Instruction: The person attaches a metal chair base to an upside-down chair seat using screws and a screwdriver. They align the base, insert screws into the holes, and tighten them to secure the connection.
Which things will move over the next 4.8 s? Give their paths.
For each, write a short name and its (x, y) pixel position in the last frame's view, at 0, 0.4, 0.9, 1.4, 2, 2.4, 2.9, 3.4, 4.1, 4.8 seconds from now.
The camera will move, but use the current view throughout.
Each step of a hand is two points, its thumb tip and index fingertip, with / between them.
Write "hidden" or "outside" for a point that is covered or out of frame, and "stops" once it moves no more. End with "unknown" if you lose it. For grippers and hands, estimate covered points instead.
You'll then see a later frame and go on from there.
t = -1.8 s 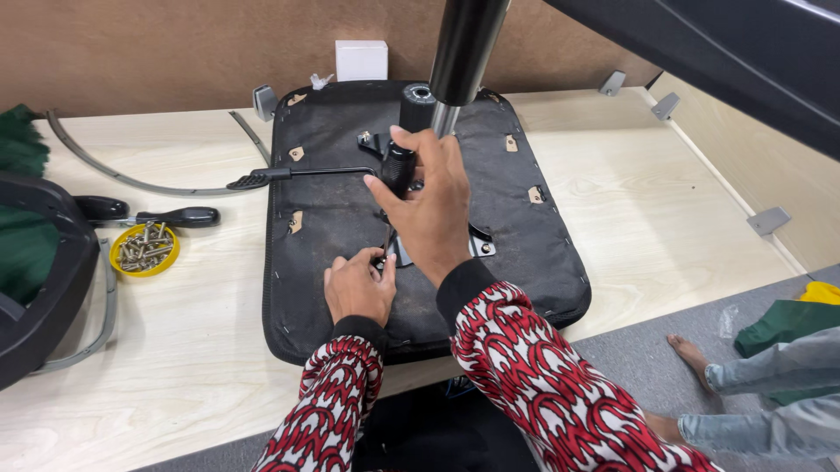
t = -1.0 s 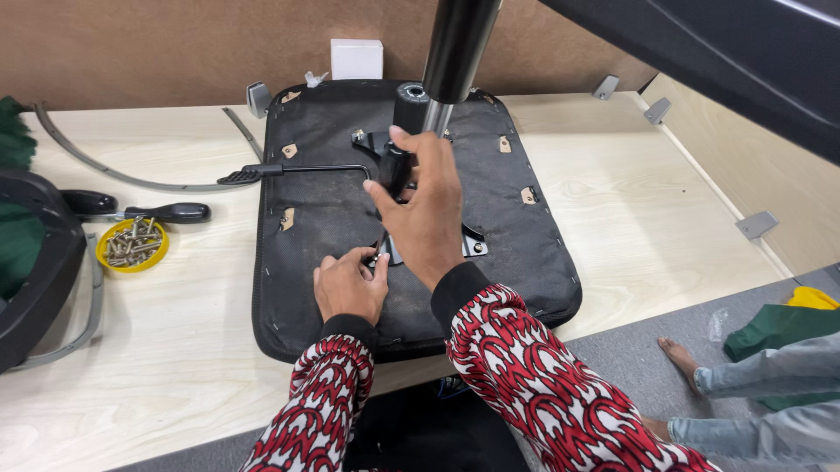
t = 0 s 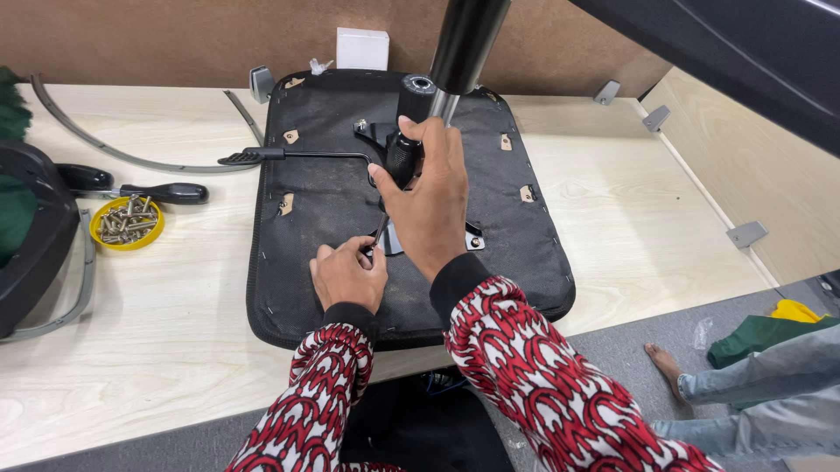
right hand: (373, 173)/(403, 128) (354, 171)/(380, 131) (364, 175)/(385, 120) (359, 177)/(381, 128) (367, 174)/(390, 115) (357, 178)/(381, 121) (370, 178)/(395, 119) (367, 184)/(385, 119) (355, 177)/(381, 120) (368, 159)/(390, 121)

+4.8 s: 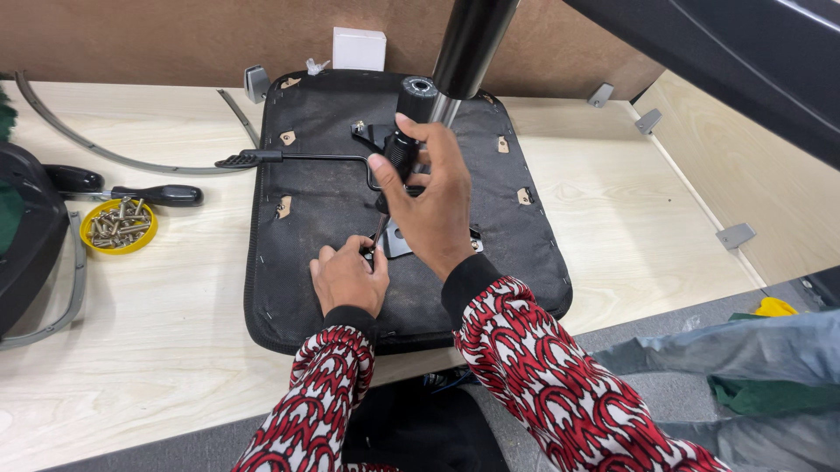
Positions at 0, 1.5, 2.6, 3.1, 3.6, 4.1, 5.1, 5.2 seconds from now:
black-handled screwdriver: (396, 167) (400, 158) (371, 161) (375, 164) (384, 202) (370, 210) (386, 202) (383, 204)
right hand: (374, 161)/(397, 123) (375, 162)/(407, 123) (350, 171)/(362, 132) (346, 154)/(364, 135) (363, 143)/(381, 171) (339, 157)/(349, 185) (374, 134)/(383, 163) (378, 131)/(380, 161)

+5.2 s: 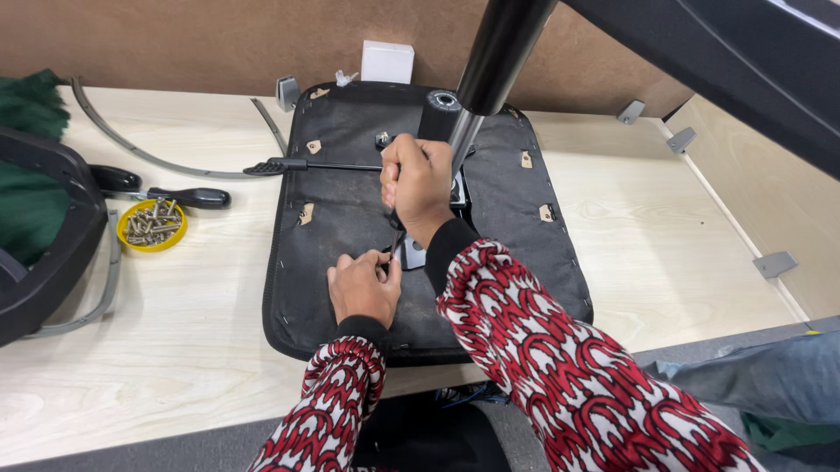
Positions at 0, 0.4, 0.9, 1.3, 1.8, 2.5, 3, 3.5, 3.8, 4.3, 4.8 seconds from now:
black-handled screwdriver: (396, 216) (393, 211) (388, 190) (387, 189) (386, 186) (383, 187) (393, 187) (384, 182) (395, 183) stops
right hand: (394, 145)/(395, 174) (379, 126)/(377, 124) (369, 203)/(378, 139) (374, 205)/(380, 148) (367, 204)/(376, 139) (368, 206)/(373, 146) (380, 203)/(387, 147) (366, 199)/(372, 137) (378, 196)/(390, 140) (386, 192)/(401, 132) (379, 200)/(394, 138)

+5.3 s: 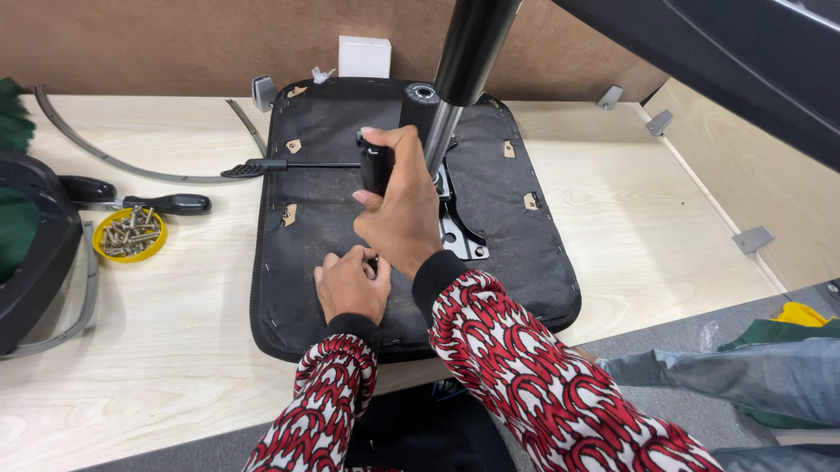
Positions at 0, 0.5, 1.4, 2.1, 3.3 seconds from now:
black-handled screwdriver: (375, 180) (372, 177) (390, 207) (380, 211) (383, 209)
right hand: (367, 202)/(375, 140) (356, 193)/(363, 131) (356, 155)/(387, 181) (349, 149)/(375, 176) (367, 132)/(389, 162)

